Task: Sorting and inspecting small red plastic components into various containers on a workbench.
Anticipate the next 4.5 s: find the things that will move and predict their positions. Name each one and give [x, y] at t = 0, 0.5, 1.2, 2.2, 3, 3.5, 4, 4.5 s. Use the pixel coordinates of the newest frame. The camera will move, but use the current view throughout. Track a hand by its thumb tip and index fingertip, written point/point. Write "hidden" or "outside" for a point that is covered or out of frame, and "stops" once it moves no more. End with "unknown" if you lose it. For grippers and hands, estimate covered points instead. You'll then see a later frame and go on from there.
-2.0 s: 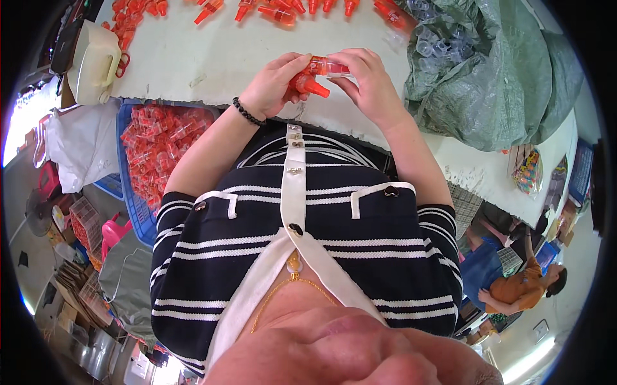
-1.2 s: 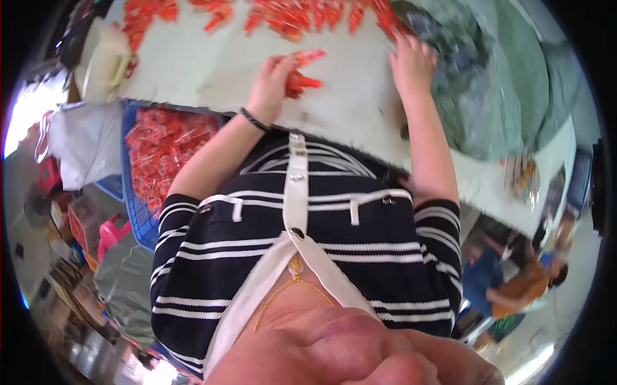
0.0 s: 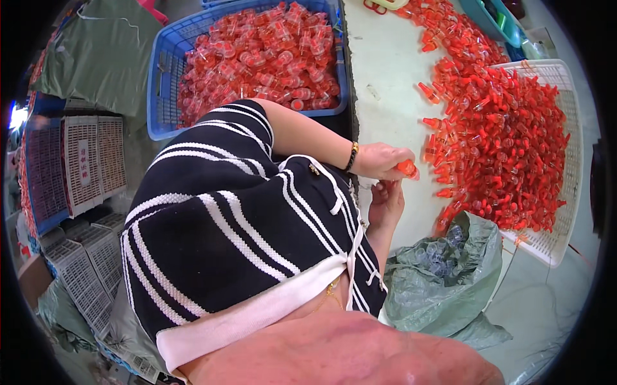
red plastic bottle: [408, 168] [247, 23] hidden hidden hidden hidden hidden hidden
red plastic bottle: hidden hidden hidden hidden [410, 118] [419, 120] [397, 189] [393, 186]
red plastic bottle: hidden hidden hidden hidden hidden [416, 204] [415, 194] [408, 187]
red plastic bottle: hidden hidden hidden hidden [428, 169] [433, 182] stops
left hand: [400, 177]/[408, 161] [252, 29]/[241, 19] [300, 58]/[304, 37] [415, 90]/[425, 78] [408, 153]/[426, 140] [420, 124]/[429, 115] [412, 176]/[408, 180] [411, 179]/[407, 184]
right hand: [401, 183]/[391, 175] [397, 178]/[392, 170] [391, 180]/[390, 172] [433, 184]/[443, 182] [418, 179]/[442, 179] [417, 207]/[426, 200] [417, 202]/[425, 200] [434, 258]/[445, 264]

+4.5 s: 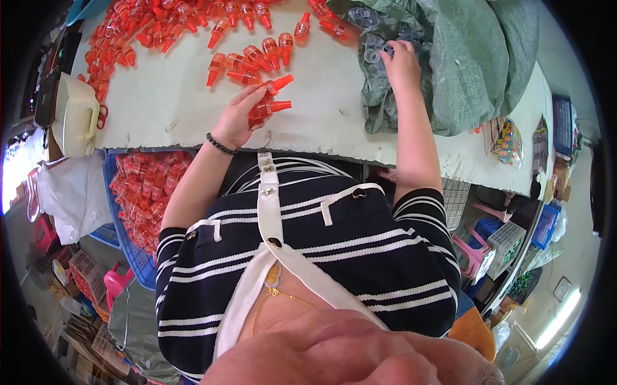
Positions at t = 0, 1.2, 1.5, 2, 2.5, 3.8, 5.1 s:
red plastic bottle: [269, 108] [279, 119] [282, 121] [274, 112] [266, 100] hidden hidden
red plastic bottle: [273, 88] [287, 104] [285, 98] [273, 86] [263, 74] hidden hidden
red plastic bottle: [244, 76] [244, 76] [244, 76] [244, 76] [244, 76] [244, 76] [269, 112]
red plastic bottle: [285, 48] [285, 48] [285, 48] [285, 48] [285, 48] [287, 44] [273, 90]
clear plastic cap: [389, 50] [300, 101] [299, 94] [282, 79] [271, 66] hidden hidden
left hand: [261, 87]/[271, 87] [286, 109]/[276, 96] [283, 99]/[280, 104] [266, 88]/[269, 92] [253, 76]/[266, 80] [141, 190]/[129, 174] [259, 88]/[271, 92]
right hand: [391, 48]/[403, 36] [298, 92]/[292, 101] [295, 96]/[292, 90] [331, 67]/[336, 48] [288, 96]/[286, 72] [298, 60]/[290, 49] [310, 90]/[313, 70]

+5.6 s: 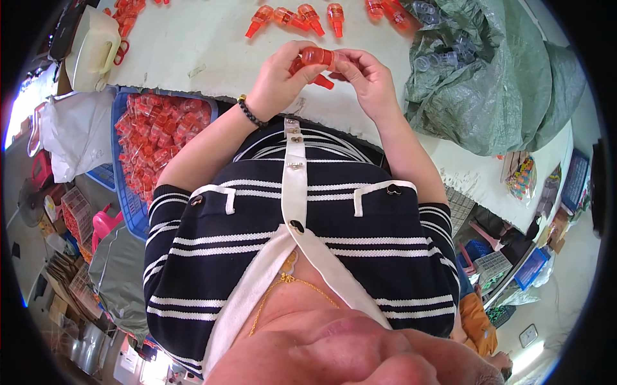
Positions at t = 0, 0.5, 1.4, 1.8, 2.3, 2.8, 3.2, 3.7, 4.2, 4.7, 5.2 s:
red plastic bottle: [319, 80] [304, 68] [306, 61] [308, 63] hidden hidden hidden hidden hidden hidden hidden
red plastic bottle: [315, 57] [304, 46] [301, 43] [302, 43] [304, 60] [164, 109] hidden hidden hidden hidden hidden
red plastic bottle: [259, 20] [259, 20] [259, 20] [259, 20] [259, 20] [259, 20] [259, 20] [278, 48] [306, 78] [299, 82] [308, 89]
red plastic bottle: [335, 18] [335, 18] [335, 18] [335, 18] [335, 18] [335, 18] [331, 17] [345, 27] [325, 56] [319, 60] [318, 65]
clear plastic cap: [337, 60] [320, 46] [316, 41] [321, 41] [323, 51] [179, 100] hidden hidden hidden hidden hidden
clear plastic cap: hidden hidden [374, 74] [323, 63] hidden hidden hidden hidden hidden hidden hidden
clear plastic cap: hidden hidden hidden hidden hidden hidden hidden hidden hidden [349, 54] [335, 60]
left hand: [321, 63]/[318, 53] [296, 45]/[300, 52] [296, 40]/[300, 49] [302, 39]/[304, 45] [304, 68]/[291, 48] [166, 119]/[153, 102] [170, 96]/[158, 78] [274, 39]/[271, 18] [307, 56]/[313, 52] [304, 50]/[315, 60] [320, 71]/[316, 57]
right hand: [340, 64]/[334, 53] [416, 64]/[422, 46] [375, 79]/[371, 57] [321, 73]/[320, 53] [315, 67]/[304, 76] [325, 47]/[326, 37] [339, 30]/[353, 17] [352, 47]/[354, 40] [422, 63]/[433, 52] [346, 63]/[346, 42] [337, 62]/[334, 54]

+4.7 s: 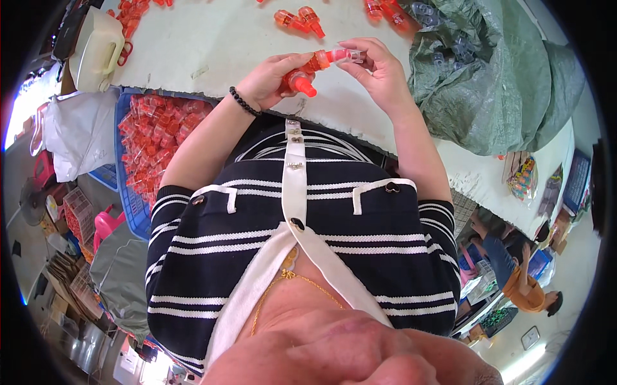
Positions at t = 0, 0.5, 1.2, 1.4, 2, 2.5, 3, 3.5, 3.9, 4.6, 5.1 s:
red plastic bottle: [300, 84] [308, 90] [303, 68] [300, 65] [302, 69] hidden hidden hidden hidden hidden hidden
red plastic bottle: [317, 61] [317, 65] [298, 36] [288, 33] [298, 36] [181, 91] hidden hidden hidden hidden hidden
red plastic bottle: [290, 20] [290, 20] [290, 20] [290, 20] [290, 20] [290, 20] [290, 20] [291, 29] [310, 69] [308, 79] [310, 90]
red plastic bottle: [372, 10] [372, 10] [372, 10] [372, 10] [372, 10] [372, 10] [371, 4] [346, 52] [307, 48] [323, 56] [309, 62]
clear plastic cap: [349, 56] [335, 62] [303, 27] [292, 24] [312, 23] [193, 78] hidden hidden hidden hidden hidden
clear plastic cap: hidden hidden hidden [416, 47] [312, 69] hidden hidden hidden hidden hidden hidden
clear plastic cap: hidden hidden hidden hidden hidden hidden hidden hidden hidden [381, 56] [337, 60]
left hand: [305, 52]/[316, 63] [320, 73]/[316, 59] [295, 44]/[296, 50] [290, 40]/[291, 47] [304, 49]/[291, 38] [182, 103]/[174, 89] [165, 107]/[155, 90] [284, 35]/[285, 22] [299, 50]/[309, 55] [305, 48]/[322, 60] [313, 62]/[318, 57]
right hand: [346, 64]/[346, 44] [337, 64]/[334, 56] [436, 61]/[447, 56] [406, 52]/[415, 39] [313, 69]/[310, 64] [341, 42]/[346, 32] [367, 10]/[380, 3] [335, 61]/[341, 48] [347, 58]/[358, 43] [373, 63]/[384, 45] [333, 73]/[335, 56]

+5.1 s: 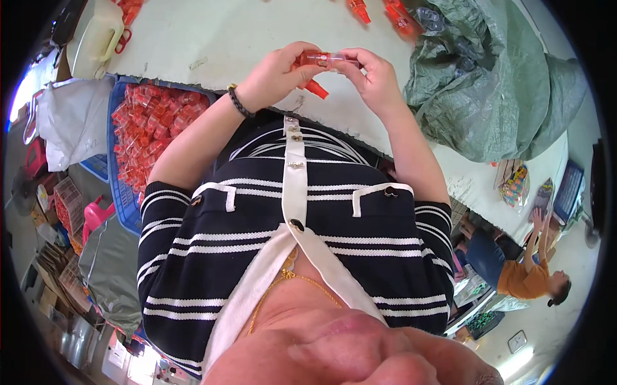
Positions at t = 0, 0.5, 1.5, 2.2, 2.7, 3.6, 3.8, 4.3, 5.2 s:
red plastic bottle: [313, 88] [320, 89] [305, 56] hidden hidden hidden hidden hidden hidden
red plastic bottle: [358, 8] [358, 8] [358, 8] [358, 8] [358, 8] [366, 18] [347, 35] [330, 48] [318, 57]
red plastic bottle: [313, 60] [319, 61] [306, 33] [318, 67] [159, 87] hidden hidden hidden hidden
red plastic bottle: hidden hidden hidden hidden hidden outside [313, 57] [307, 70] [303, 79]
clear plastic cap: [340, 60] [338, 64] [318, 26] [340, 61] [171, 74] hidden hidden hidden hidden
left hand: [317, 59]/[321, 55] [322, 69]/[321, 59] [298, 33]/[307, 42] [313, 74]/[311, 47] [162, 98]/[152, 84] outside [320, 50]/[321, 33] [307, 43]/[318, 50] [306, 41]/[322, 60]
right hand: [336, 72]/[338, 55] [338, 66]/[338, 60] [345, 57]/[347, 38] [320, 63]/[311, 75] [350, 37]/[355, 28] [368, 40]/[375, 38] [350, 51]/[358, 44] [427, 16]/[435, 12] [340, 60]/[343, 41]

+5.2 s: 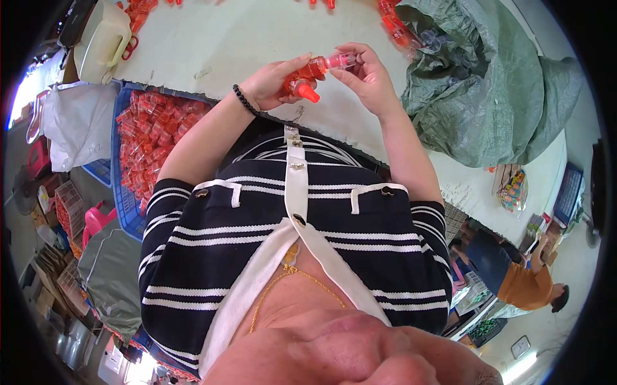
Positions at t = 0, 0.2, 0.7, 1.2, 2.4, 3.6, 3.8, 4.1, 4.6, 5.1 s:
red plastic bottle: [314, 68] [312, 74] [317, 56] [307, 47] [295, 45] hidden hidden hidden hidden hidden
red plastic bottle: [302, 90] [306, 94] [312, 85] [308, 68] hidden hidden hidden hidden hidden hidden
red plastic bottle: hidden hidden hidden hidden hidden outside outside [343, 3] [311, 57] [312, 59]
clear plastic cap: [344, 61] [336, 68] [334, 53] [316, 39] [318, 34] hidden hidden hidden hidden hidden
left hand: [305, 53]/[320, 72] [312, 60]/[323, 78] [320, 64]/[314, 61] [299, 45]/[311, 56] [299, 50]/[286, 38] [245, 4]/outside outside outside [305, 54]/[313, 55] [300, 55]/[309, 57]
right hand: [337, 71]/[340, 52] [330, 75]/[331, 59] [360, 51]/[363, 40] [418, 28]/[434, 25] [306, 71]/[305, 62] [338, 12]/[347, 5] [329, 6]/[341, 1] [345, 14]/[351, 14] [363, 46]/[366, 41] [397, 46]/[403, 41]

